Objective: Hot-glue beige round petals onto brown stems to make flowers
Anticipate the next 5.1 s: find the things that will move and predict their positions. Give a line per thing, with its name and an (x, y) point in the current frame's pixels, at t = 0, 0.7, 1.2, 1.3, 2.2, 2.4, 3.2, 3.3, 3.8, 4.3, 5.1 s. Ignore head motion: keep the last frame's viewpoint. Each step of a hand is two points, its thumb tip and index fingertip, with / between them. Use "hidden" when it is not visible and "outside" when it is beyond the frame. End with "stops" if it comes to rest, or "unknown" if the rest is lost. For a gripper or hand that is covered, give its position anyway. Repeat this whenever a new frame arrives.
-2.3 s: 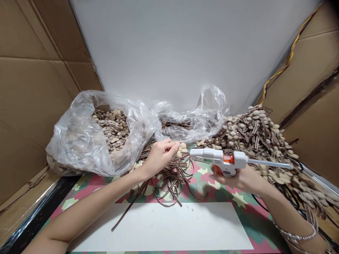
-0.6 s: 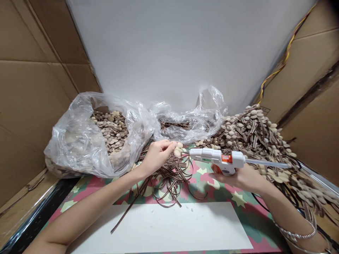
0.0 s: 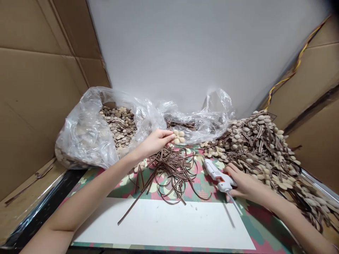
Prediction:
beige five-petal fabric flower: (179, 138) (178, 145) (202, 176) (203, 174) (203, 183) (204, 185) (194, 182) (194, 180) (201, 185) (203, 182) (196, 166)
brown striped ribbon stem: hidden (186, 163) (195, 160) (196, 159) (198, 164) (198, 164) (196, 164) (196, 164) (196, 166) (197, 167) (206, 168)
left hand: (177, 137)/(180, 145) (174, 143)/(177, 146) (197, 171)/(201, 174) (199, 169)/(201, 173) (198, 177)/(201, 178) (198, 178)/(201, 181) (194, 180)/(193, 183) (193, 180)/(192, 183) (197, 180)/(200, 182) (199, 177)/(201, 180) (193, 163)/(193, 165)
right hand: (224, 191)/(225, 180) (184, 162)/(188, 164) (200, 159)/(199, 159) (200, 158)/(199, 157) (198, 156)/(196, 162) (199, 156)/(199, 163) (198, 154)/(201, 164) (198, 154)/(201, 165) (197, 159)/(196, 168) (196, 165)/(195, 171) (205, 157)/(201, 159)

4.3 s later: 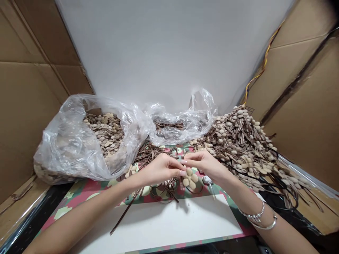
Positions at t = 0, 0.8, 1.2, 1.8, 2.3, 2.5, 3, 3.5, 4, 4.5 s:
beige five-petal fabric flower: (190, 179) (182, 164) (182, 161) (193, 182) (185, 185) (179, 187) (188, 177) (192, 184) (192, 187) (193, 184)
brown striped ribbon stem: (184, 165) (192, 164) (193, 164) (188, 161) (186, 165) (187, 166) (185, 164) (185, 165) (186, 166) (188, 170)
left hand: (186, 174)/(189, 177) (179, 162)/(180, 164) (178, 159)/(178, 161) (190, 179)/(190, 179) (182, 181)/(182, 183) (177, 184)/(177, 183) (186, 175)/(188, 177) (189, 180)/(191, 181) (189, 181)/(191, 183) (188, 178)/(191, 181)
right hand: (183, 163)/(183, 169) (190, 154)/(188, 157) (194, 155)/(191, 152) (191, 153)/(188, 153) (189, 156)/(187, 160) (189, 157)/(187, 160) (186, 158)/(183, 159) (186, 158)/(184, 160) (188, 158)/(183, 163) (185, 164)/(186, 170)

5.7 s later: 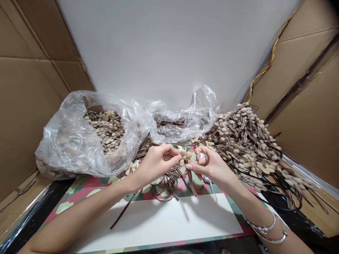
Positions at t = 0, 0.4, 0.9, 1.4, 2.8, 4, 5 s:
beige five-petal fabric flower: (185, 156) (187, 155) (185, 154) (185, 155) (186, 158) (191, 163) (193, 162)
brown striped ribbon stem: (191, 180) (190, 180) (187, 180) (191, 177) (189, 177) (185, 174) (192, 182)
left hand: (182, 157)/(180, 159) (186, 162)/(184, 150) (184, 159)/(185, 154) (184, 161)/(187, 154) (185, 161)/(187, 162) (182, 152)/(188, 162) (196, 194)/(201, 197)
right hand: (186, 165)/(199, 160) (187, 165)/(199, 160) (187, 165)/(197, 162) (188, 164)/(189, 164) (187, 163)/(186, 166) (193, 158)/(192, 158) (196, 158)/(193, 158)

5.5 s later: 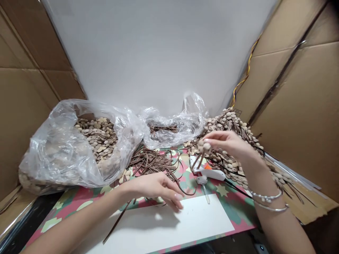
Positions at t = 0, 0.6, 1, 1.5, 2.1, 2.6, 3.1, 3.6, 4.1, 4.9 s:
white and orange hot glue gun: (200, 173) (200, 173) (200, 173) (207, 164) (220, 182) (197, 177) (191, 176) stops
beige five-petal fabric flower: hidden hidden hidden (90, 133) (154, 158) (161, 158) (161, 162) stops
right hand: (206, 142)/(202, 142) (253, 92)/(250, 96) (220, 177)/(205, 167) (220, 164)/(209, 155) (212, 192)/(206, 184) (193, 187)/(190, 186) (189, 186)/(189, 187) (189, 185)/(189, 187) (190, 188)/(188, 188) (190, 189)/(188, 190)

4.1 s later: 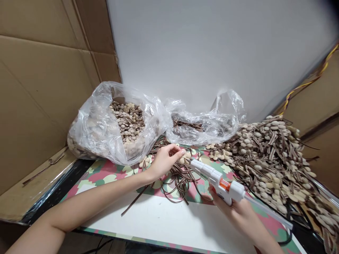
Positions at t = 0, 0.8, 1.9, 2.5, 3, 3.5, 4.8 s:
beige five-petal fabric flower: (185, 157) (185, 157) (185, 157) (185, 156) (182, 149) (182, 148) (211, 177)
brown striped ribbon stem: hidden hidden hidden hidden (198, 185) (194, 184) (205, 160)
left hand: (185, 151)/(184, 155) (184, 150)/(183, 154) (185, 150)/(183, 155) (185, 149)/(183, 154) (183, 147)/(184, 150) (181, 147)/(181, 148) (205, 174)/(207, 175)
right hand: (213, 194)/(209, 193) (213, 195)/(210, 195) (214, 194)/(210, 193) (214, 194)/(210, 193) (232, 190)/(226, 183) (196, 185)/(200, 188) (203, 159)/(202, 157)

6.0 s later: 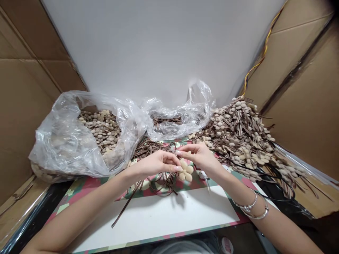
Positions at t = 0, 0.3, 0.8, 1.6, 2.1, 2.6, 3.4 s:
beige five-petal fabric flower: (185, 171) (184, 179) (184, 183) (166, 182) (185, 174) (185, 180) (183, 171)
brown striped ribbon stem: (177, 157) (179, 159) (179, 160) (179, 171) (179, 160) stops
left hand: (183, 170)/(184, 171) (182, 177)/(182, 177) (181, 179)/(182, 179) (167, 178)/(168, 178) (183, 171)/(185, 172) (182, 177)/(183, 177) (179, 170)/(181, 170)
right hand: (178, 153)/(176, 155) (179, 153)/(176, 156) (179, 152)/(184, 163) (180, 156)/(180, 158) (179, 153)/(178, 154) stops

